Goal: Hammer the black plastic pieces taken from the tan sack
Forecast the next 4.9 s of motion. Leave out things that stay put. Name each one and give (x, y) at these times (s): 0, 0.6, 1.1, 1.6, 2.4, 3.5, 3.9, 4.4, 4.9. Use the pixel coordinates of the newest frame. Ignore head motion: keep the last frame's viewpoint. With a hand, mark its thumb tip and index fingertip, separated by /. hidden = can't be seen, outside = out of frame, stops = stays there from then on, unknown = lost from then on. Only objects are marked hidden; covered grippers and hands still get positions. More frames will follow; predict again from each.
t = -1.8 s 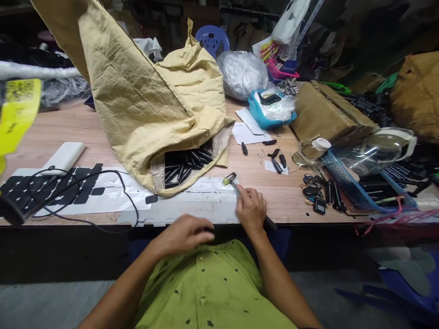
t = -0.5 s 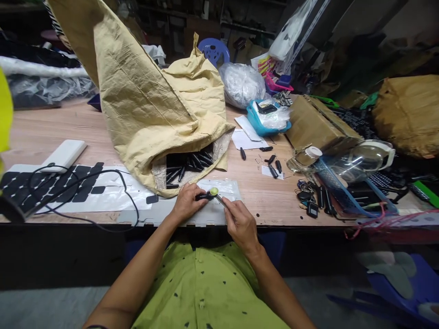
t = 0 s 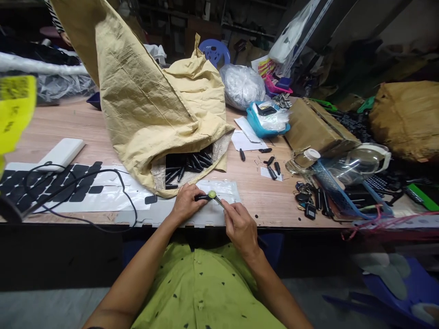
small hammer with yellow-green tip and black grip: (225, 207) (239, 192) (239, 194) (238, 193) (239, 193) (222, 207) (228, 209) (241, 191) (241, 192)
black plastic piece: (203, 196) (209, 209) hidden hidden hidden hidden hidden hidden hidden
left hand: (205, 199)/(207, 196) (209, 213)/(210, 209) (207, 239)/(209, 238) (195, 219)/(199, 218) (204, 195)/(203, 192) (206, 201)/(205, 199) (206, 201)/(205, 198) (207, 203)/(205, 200) (198, 235)/(197, 238)
right hand: (229, 210)/(219, 199) (240, 193)/(233, 185) (240, 194)/(233, 185) (239, 194)/(233, 185) (238, 194)/(233, 184) (225, 209)/(214, 199) (231, 209)/(220, 200) (242, 191)/(236, 185) (242, 192)/(236, 185)

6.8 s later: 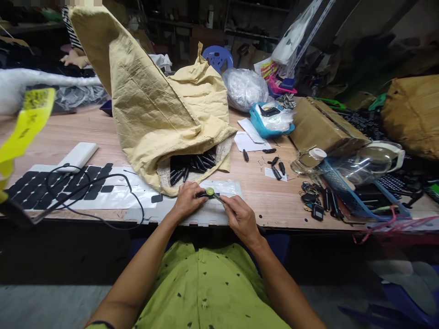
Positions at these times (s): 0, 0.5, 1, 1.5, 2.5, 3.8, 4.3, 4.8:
small hammer with yellow-green tip and black grip: (226, 203) (228, 205) (245, 191) (245, 191) (243, 190) (225, 205) (238, 196) (242, 191)
black plastic piece: hidden hidden hidden hidden (178, 178) (203, 197) (207, 196) (207, 206)
left hand: (205, 196)/(208, 194) (206, 197)/(208, 194) (206, 199)/(207, 195) (197, 236)/(201, 239) (177, 180)/(177, 179) (206, 199)/(209, 196) (206, 200)/(208, 196) (207, 212)/(208, 208)
right hand: (226, 204)/(216, 196) (231, 204)/(222, 197) (245, 190)/(239, 184) (245, 192)/(239, 184) (244, 192)/(239, 184) (227, 205)/(217, 199) (239, 198)/(231, 192) (243, 192)/(237, 186)

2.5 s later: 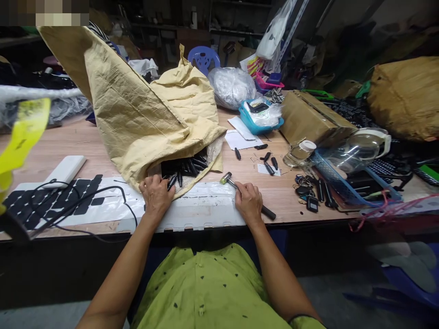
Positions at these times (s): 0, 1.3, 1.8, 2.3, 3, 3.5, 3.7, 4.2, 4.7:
small hammer with yellow-green tip and black grip: (239, 189) (221, 206) (233, 196) (237, 190) (237, 191) (237, 191) (237, 191) (223, 203) (225, 203)
black plastic piece: (171, 183) (198, 200) (203, 199) (203, 209) hidden hidden hidden hidden hidden
black plastic piece: hidden hidden hidden hidden hidden (185, 187) (200, 200) stops
left hand: (171, 185)/(171, 184) (202, 202)/(205, 198) (202, 202)/(203, 198) (204, 215)/(204, 210) (193, 196)/(191, 199) (186, 190)/(185, 188) (198, 202)/(199, 199) (202, 201)/(203, 197) (202, 201)/(204, 196)
right hand: (239, 191)/(234, 183) (223, 206)/(212, 201) (234, 198)/(226, 193) (238, 191)/(232, 185) (238, 191)/(232, 186) (237, 191)/(232, 185) (238, 190)/(232, 184) (226, 204)/(214, 196) (227, 204)/(216, 198)

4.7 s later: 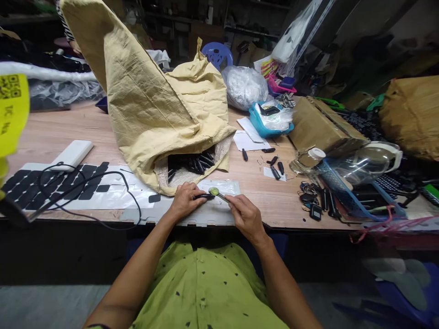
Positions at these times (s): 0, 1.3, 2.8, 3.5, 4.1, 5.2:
small hammer with yellow-green tip and black grip: (229, 202) (239, 191) (239, 191) (234, 202) (229, 206) (249, 191)
left hand: (205, 198)/(207, 194) (200, 236)/(203, 238) (207, 196)/(208, 196) (211, 201)/(210, 197) (210, 199)/(211, 198) (204, 238)/(208, 235)
right hand: (231, 204)/(220, 197) (238, 191)/(233, 185) (236, 190)/(232, 185) (235, 203)/(227, 194) (230, 210)/(220, 198) (248, 192)/(242, 183)

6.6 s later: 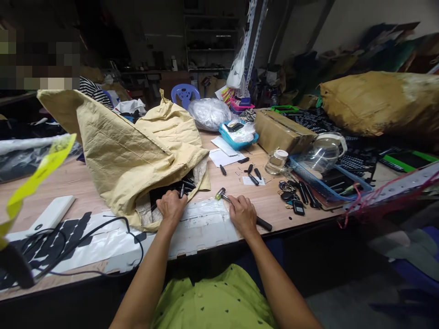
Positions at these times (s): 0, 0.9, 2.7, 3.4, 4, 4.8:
small hammer with yellow-green tip and black grip: (235, 204) (214, 225) (235, 199) (234, 199) (234, 198) (232, 202)
black plastic piece: (182, 191) (195, 224) hidden hidden hidden hidden
black plastic piece: hidden hidden hidden hidden (171, 206) (197, 223)
left hand: (183, 195)/(180, 198) (196, 227)/(197, 223) (198, 264)/(200, 257) (159, 206)/(157, 206) (172, 209)/(173, 206) (197, 226)/(198, 222)
right hand: (233, 204)/(226, 197) (215, 227)/(204, 220) (234, 199)/(228, 194) (234, 199)/(227, 193) (233, 198)/(227, 193) (230, 204)/(223, 195)

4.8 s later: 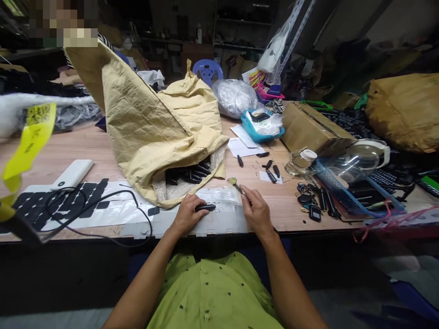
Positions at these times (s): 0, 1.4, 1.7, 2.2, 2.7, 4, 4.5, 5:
small hammer with yellow-green tip and black grip: (244, 194) (239, 194) (241, 194) (240, 195) (240, 194) (240, 195) (225, 208) (224, 212)
black plastic piece: (205, 207) (204, 204) (204, 244) hidden hidden hidden hidden hidden
left hand: (205, 210)/(206, 207) (204, 205)/(206, 205) (204, 247)/(204, 242) (206, 251)/(207, 245) (167, 183)/(174, 179) (204, 208)/(203, 204) stops
right hand: (242, 195)/(236, 185) (239, 194)/(232, 187) (239, 194)/(233, 187) (239, 195)/(233, 187) (238, 194)/(232, 186) (238, 194)/(230, 187) (224, 208)/(214, 201) (224, 211)/(212, 204)

